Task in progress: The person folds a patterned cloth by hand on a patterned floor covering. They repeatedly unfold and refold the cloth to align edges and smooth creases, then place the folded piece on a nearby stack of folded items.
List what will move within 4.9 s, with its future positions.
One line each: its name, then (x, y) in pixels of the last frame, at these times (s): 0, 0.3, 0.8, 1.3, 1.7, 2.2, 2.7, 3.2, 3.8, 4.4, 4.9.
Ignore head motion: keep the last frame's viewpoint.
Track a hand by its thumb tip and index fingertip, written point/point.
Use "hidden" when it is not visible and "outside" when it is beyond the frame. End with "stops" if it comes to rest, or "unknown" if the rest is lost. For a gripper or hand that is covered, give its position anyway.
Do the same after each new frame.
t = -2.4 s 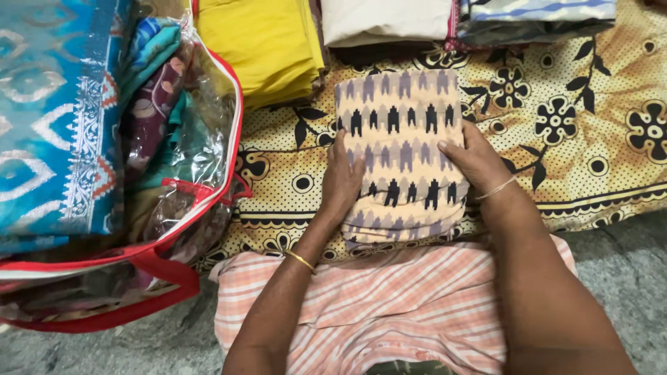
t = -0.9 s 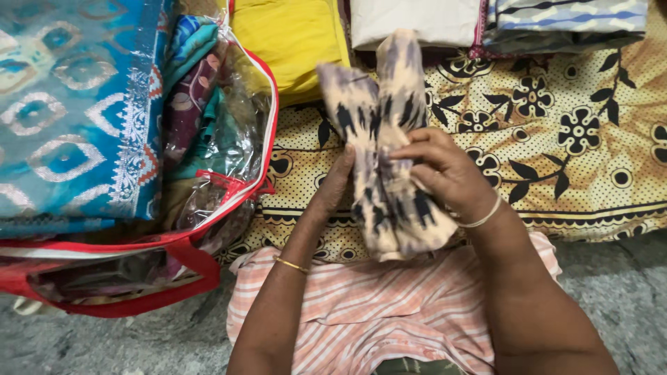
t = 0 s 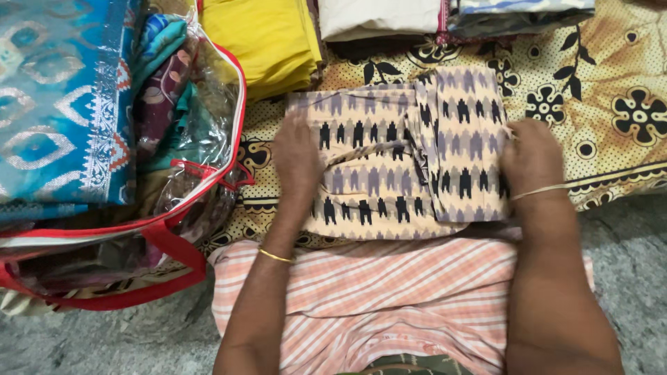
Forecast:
peach cloth with black and purple pattern: (398, 156) (402, 159) (402, 159) (402, 159) (402, 159) (402, 162) (398, 162) (404, 166) (399, 168) stops
left hand: (303, 145)/(299, 112) (401, 165)/(392, 135) (402, 127)/(394, 98) (382, 172)/(378, 143) (360, 225)/(357, 197) (334, 185)/(333, 179) (324, 197)/(324, 189) (333, 229)/(340, 224) (308, 230)/(304, 221) (323, 232)/(322, 224) (361, 215)/(354, 207)
right hand: (507, 143)/(510, 127) (421, 148)/(436, 114) (411, 117)/(419, 87) (394, 173)/(389, 142) (380, 220)/(372, 190) (392, 234)/(387, 209) (374, 222)/(376, 210) (382, 251)/(383, 242) (359, 246)/(362, 239) (357, 243)/(359, 235) (360, 261)/(357, 253)

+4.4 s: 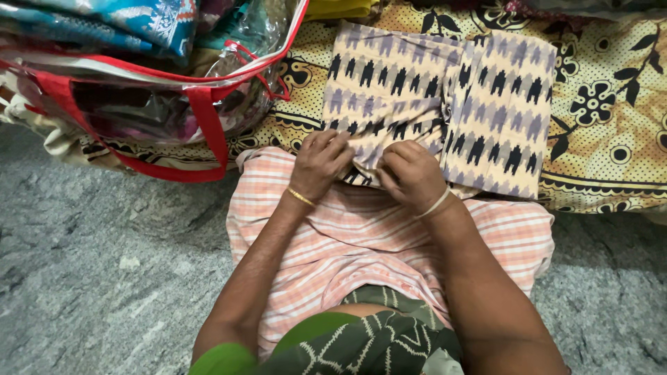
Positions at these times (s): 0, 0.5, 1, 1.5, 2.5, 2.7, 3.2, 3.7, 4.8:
left hand: (349, 158)/(350, 148) (389, 152)/(384, 142) (428, 129)/(427, 98) (424, 76)/(413, 44) (391, 154)/(388, 122) (412, 116)/(409, 88) (434, 68)/(428, 38) (372, 70)/(353, 38) (455, 93)/(459, 77)
right hand: (380, 170)/(385, 161) (377, 189)/(377, 181) (419, 151)/(435, 118) (417, 152)/(429, 123) (416, 157)/(425, 127) (417, 157)/(425, 126) (417, 156)/(426, 125) (420, 160)/(427, 129) (436, 160)/(442, 133)

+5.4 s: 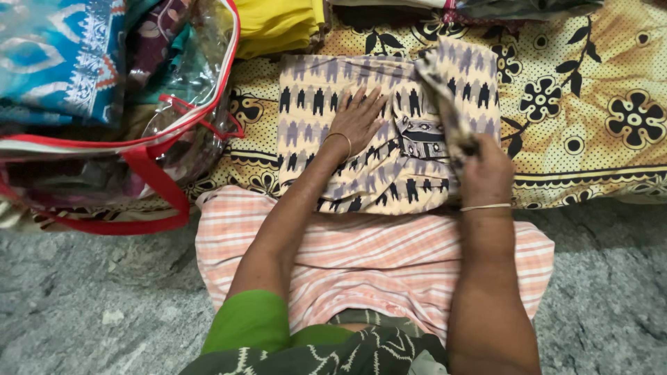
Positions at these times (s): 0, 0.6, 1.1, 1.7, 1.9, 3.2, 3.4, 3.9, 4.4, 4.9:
left hand: (383, 121)/(388, 94) (379, 139)/(387, 121) (373, 139)/(381, 123) (367, 129)/(371, 120) (372, 133)/(374, 118) (374, 143)/(372, 113) (368, 138)/(374, 112) (372, 136)/(376, 111) (377, 139)/(380, 111) (384, 138)/(385, 111)
right hand: (475, 153)/(467, 140) (427, 143)/(432, 134) (475, 146)/(468, 131) (426, 161)/(429, 134) (404, 160)/(404, 126) (375, 149)/(379, 118) (366, 172)/(373, 141) (385, 186)/(376, 178) (412, 97)/(429, 66) (428, 62)/(450, 36)

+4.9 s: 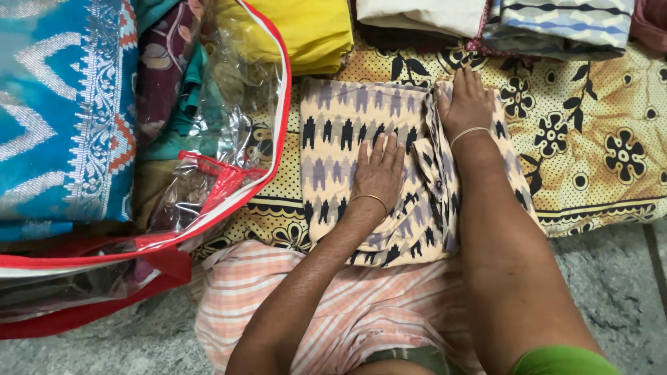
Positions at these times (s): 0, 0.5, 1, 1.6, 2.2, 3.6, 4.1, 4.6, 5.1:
peach cloth with black and purple pattern: (414, 170) (414, 170) (414, 170) (414, 170) (414, 170) (413, 181) (448, 162) (448, 150) (460, 172)
left hand: (402, 173)/(401, 143) (397, 176)/(393, 147) (360, 157)/(359, 141) (355, 146)/(355, 119) (355, 150)/(355, 121) (318, 208)/(288, 181) (457, 161)/(442, 139) (472, 252)/(487, 223) (391, 195)/(398, 180)
right hand: (440, 94)/(461, 70) (395, 111)/(410, 85) (361, 151)/(367, 114) (350, 266)/(344, 224) (433, 148)/(455, 117) (446, 223)/(432, 203) (506, 209)/(522, 174) (515, 193)/(523, 170) (530, 164)/(526, 146)

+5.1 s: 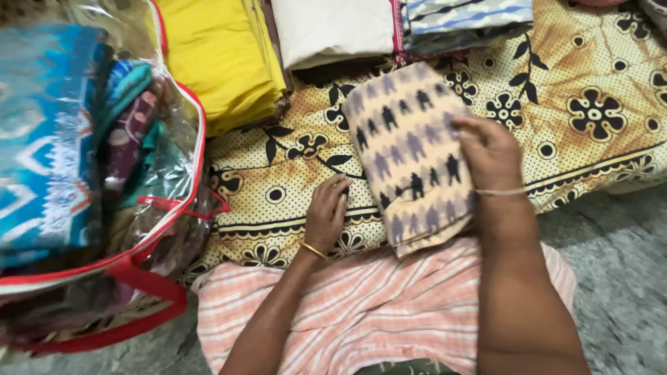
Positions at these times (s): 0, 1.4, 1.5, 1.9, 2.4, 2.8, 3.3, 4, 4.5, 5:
peach cloth with black and purple pattern: (415, 158) (353, 160) stops
left hand: (347, 194)/(351, 179) (251, 171)/(230, 152) (281, 173)/(263, 148) (342, 190)/(337, 166) (340, 181)/(327, 149) (342, 173)/(326, 143) (408, 175)/(396, 147) (335, 127)/(315, 107) (294, 168)/(271, 146) (373, 192)/(357, 158)
right hand: (459, 134)/(453, 118) (344, 206)/(322, 189) (354, 210)/(334, 191) (330, 173)/(329, 145) (365, 126)/(384, 104) (393, 154)/(414, 125) (392, 191)/(406, 158) (386, 187)/(398, 157) stops

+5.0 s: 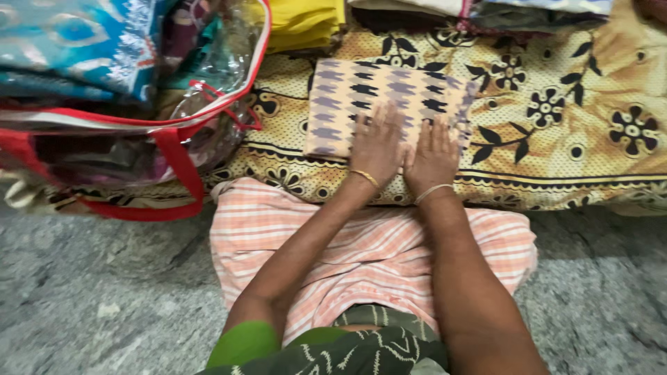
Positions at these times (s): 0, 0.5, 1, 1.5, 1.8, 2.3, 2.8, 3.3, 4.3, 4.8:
peach cloth with black and purple pattern: (390, 116) (390, 116) (390, 116) (390, 116) (390, 116) (390, 116) (390, 116) (388, 118) (405, 144) (398, 140)
left hand: (402, 148)/(395, 114) (395, 120)/(389, 93) (373, 129)/(379, 90) (377, 107)/(373, 81) (368, 98)/(361, 71) (356, 123)/(356, 94) (342, 157)/(352, 125) (323, 148)/(335, 133) (331, 70)/(340, 60) (403, 143)/(405, 119)
right hand: (411, 149)/(428, 122) (423, 141)/(445, 117) (368, 155)/(377, 124) (387, 96)/(404, 72) (427, 87)/(448, 72) (428, 129)/(449, 104) (432, 182)/(438, 147) (443, 168)/(439, 159) (502, 110)/(505, 94) (396, 130)/(395, 112)

